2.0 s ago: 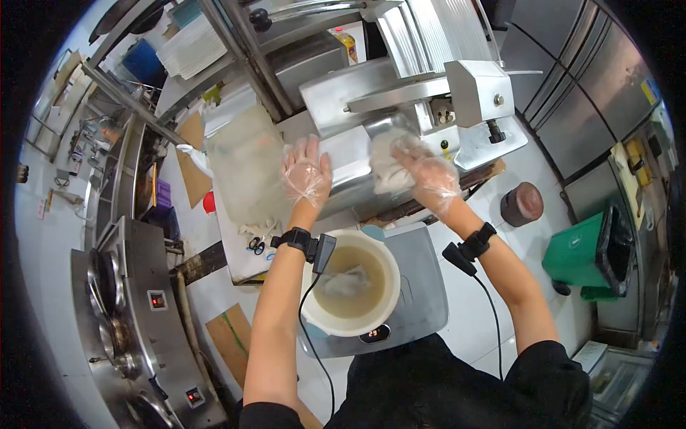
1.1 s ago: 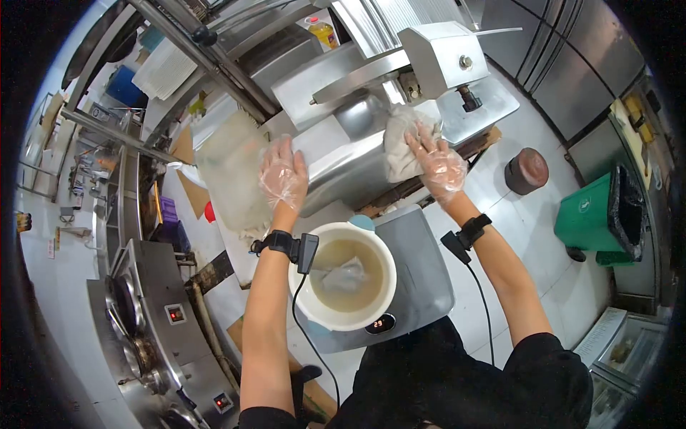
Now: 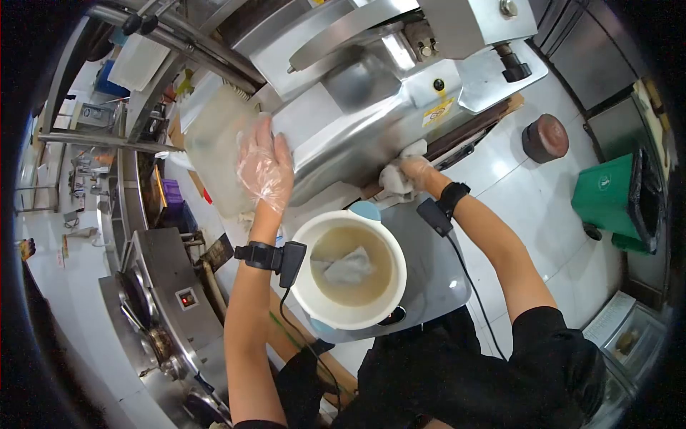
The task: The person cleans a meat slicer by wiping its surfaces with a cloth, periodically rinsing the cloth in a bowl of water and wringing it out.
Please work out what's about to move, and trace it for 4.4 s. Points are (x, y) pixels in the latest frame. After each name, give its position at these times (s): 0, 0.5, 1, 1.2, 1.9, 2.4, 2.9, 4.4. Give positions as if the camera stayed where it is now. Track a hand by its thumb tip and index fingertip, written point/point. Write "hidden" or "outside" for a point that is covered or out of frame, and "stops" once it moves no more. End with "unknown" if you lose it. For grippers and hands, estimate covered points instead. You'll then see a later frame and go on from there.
off-white cloth: (398, 176) (383, 187) (477, 158) (494, 199) (505, 265) (534, 275) (487, 280) (317, 305)
small gray cloth: (346, 267) (346, 267) (346, 267) (346, 267) (346, 267) (421, 265) (429, 259) (430, 250)
white basin with blue handles: (348, 269) (348, 269) (348, 269) (348, 269) (350, 261) (424, 263) (439, 256) (441, 273)
left hand: (279, 137)/(269, 118) (279, 135)/(268, 116) (262, 193)/(241, 172) (283, 259)/(263, 240) (327, 296)/(333, 290) (388, 297)/(390, 289) (404, 286)/(403, 284) (393, 296)/(390, 279)
right hand: (408, 185)/(400, 175) (393, 197)/(374, 181) (476, 167)/(469, 155) (497, 195)/(490, 195) (511, 273)/(506, 258) (542, 287)/(537, 265) (488, 305)/(489, 275) (445, 269)/(435, 244)

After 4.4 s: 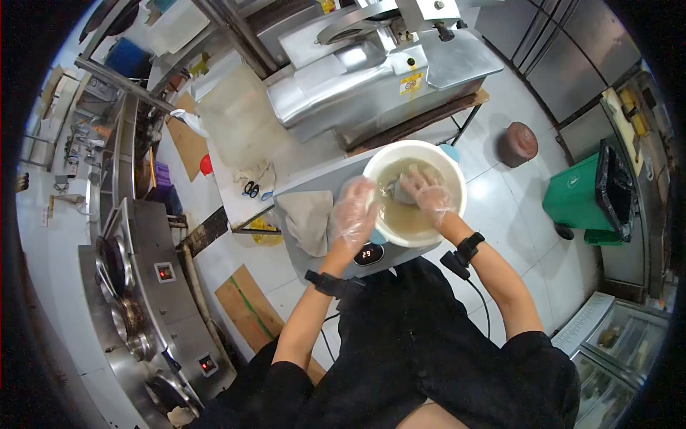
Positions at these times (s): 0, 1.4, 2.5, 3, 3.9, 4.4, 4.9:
small gray cloth: (405, 189) (420, 195) hidden (418, 191) (422, 176) (437, 177) (436, 167)
left hand: (375, 204)/(373, 185) (419, 176)/(416, 173) (402, 176)/(428, 184) (404, 160)/(417, 167) (427, 166)/(413, 159) (433, 182)/(423, 166) (422, 174)/(422, 166)
right hand: (418, 200)/(409, 176) (424, 184)/(420, 174) (413, 200)/(413, 190) (422, 196)/(426, 186) (431, 167)/(434, 158) (440, 161)/(439, 158) (436, 171)/(441, 153)

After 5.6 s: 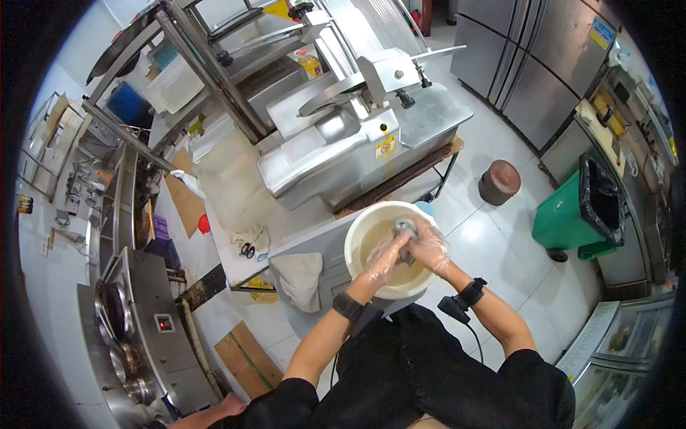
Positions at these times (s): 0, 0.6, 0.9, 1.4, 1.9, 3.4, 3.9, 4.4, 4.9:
small gray cloth: (405, 236) (418, 56) (386, 62) (386, 52) (393, 162) (355, 175) (370, 166) (381, 147) (376, 153)
left hand: (405, 231)/(407, 227) (393, 225)/(395, 219) (380, 214)/(383, 211) (394, 210)/(392, 206) (395, 171)/(390, 159) (338, 181)/(353, 177) (353, 173)/(371, 171) (370, 162)/(381, 159) (364, 167)/(376, 164)
right hand: (403, 236)/(408, 213) (419, 62)/(419, 39) (405, 61)/(378, 48) (405, 61)/(376, 49) (401, 171)/(393, 143) (420, 211)/(417, 201) (434, 227)/(434, 213) (434, 246)/(434, 236) (436, 247)/(432, 243)

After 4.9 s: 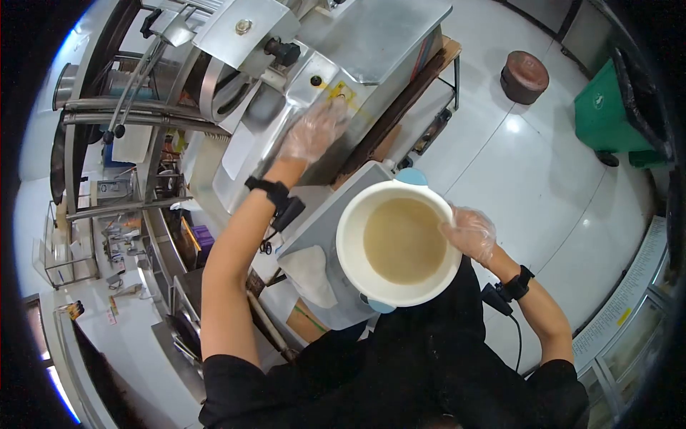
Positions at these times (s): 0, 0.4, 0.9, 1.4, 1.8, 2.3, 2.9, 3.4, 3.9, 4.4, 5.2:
off-white cloth: (309, 273) (309, 273) (309, 273) (309, 273) (309, 273) (309, 273) (309, 273) (309, 273) (307, 272) (268, 212) (301, 187)
small gray cloth: (334, 108) (341, 152) (365, 122) (361, 131) (328, 175) (328, 136) (316, 148) (366, 189) (386, 239) stops
white basin with blue handles: (399, 243) (398, 242) (398, 242) (397, 242) (396, 242) (381, 241) stops
left hand: (326, 134)/(342, 121) (335, 166)/(342, 157) (357, 135)/(363, 128) (357, 146)/(360, 141) (323, 186)/(326, 179) (323, 158)/(331, 147) (314, 174)/(318, 159) (347, 221)/(327, 192) (321, 280)/(296, 263) (268, 242)/(259, 222) (301, 201)/(312, 185)
right hand: (443, 222)/(440, 211) (441, 218)/(440, 210) (442, 218)/(442, 213) (439, 218)/(443, 213) (436, 216)/(439, 211) (413, 209)/(418, 199) (423, 197)/(432, 168) (337, 208)/(350, 184) (379, 262)/(371, 227) (368, 247)/(359, 219) (404, 216)/(397, 193)

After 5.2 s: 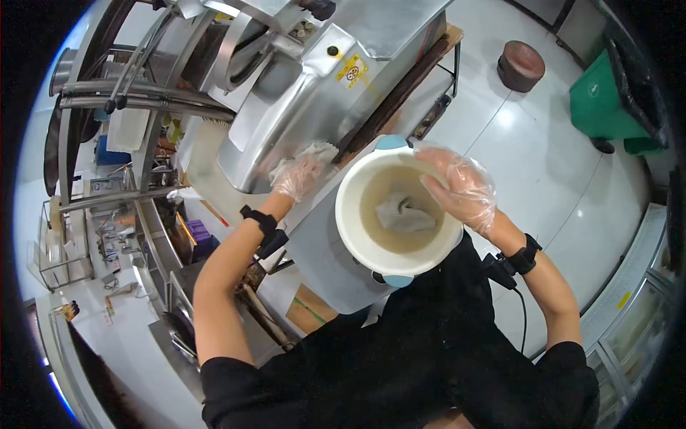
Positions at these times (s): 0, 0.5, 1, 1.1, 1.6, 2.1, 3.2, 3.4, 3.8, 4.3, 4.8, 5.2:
off-white cloth: (308, 164) (352, 121) (301, 175) (296, 179) (363, 190) (451, 143) outside (367, 8) outside (373, 30) (401, 5) outside
left hand: (310, 177)/(320, 160) (353, 135)/(358, 126) (301, 189)/(306, 184) (303, 205)/(307, 193) (338, 230)/(344, 206) (386, 249)/(371, 211) (431, 31)/(411, 24) (390, 32)/(372, 32) (390, 25)/(372, 26) (368, 17)/(349, 21) (444, 8)/outside outside
right hand: (427, 177)/(419, 154) (449, 171)/(442, 153) (450, 177)/(443, 157) (432, 188)/(426, 163) (370, 229)/(383, 185) (463, 142)/(464, 120) (389, 10)/outside (372, 20)/(359, 18) (419, 8)/outside (386, 36)/(364, 32) outside outside

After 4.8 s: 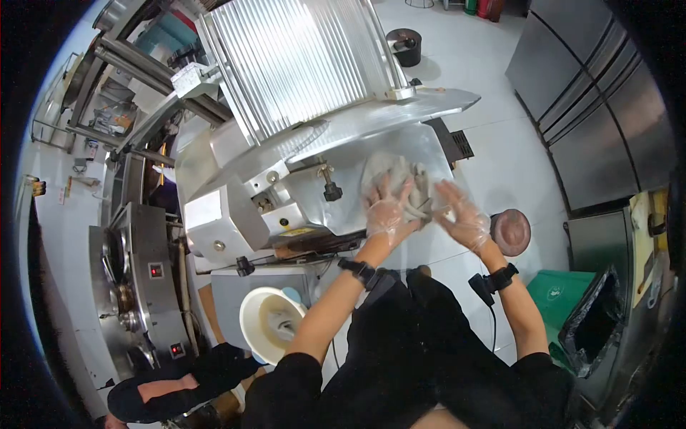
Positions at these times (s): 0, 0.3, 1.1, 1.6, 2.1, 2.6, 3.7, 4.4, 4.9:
off-white cloth: (394, 182) (415, 165) (344, 166) (334, 170) (325, 172) (367, 184) hidden (374, 166) (428, 185)
left hand: (419, 221)/(409, 180) (430, 195)/(429, 170) (361, 173)/(343, 152) (353, 170)/(345, 154) (338, 177)/(329, 168) (368, 209)/(363, 184) (352, 164)/(343, 160) (377, 176)/(363, 163) (426, 202)/(437, 173)
right hand: (436, 218)/(439, 185) (441, 198)/(447, 171) (404, 192)/(401, 170) (398, 192)/(400, 172) (401, 191)/(400, 174) (405, 188)/(400, 177) (398, 163)/(391, 154) (451, 169)/(439, 152) (468, 160)/(460, 142)

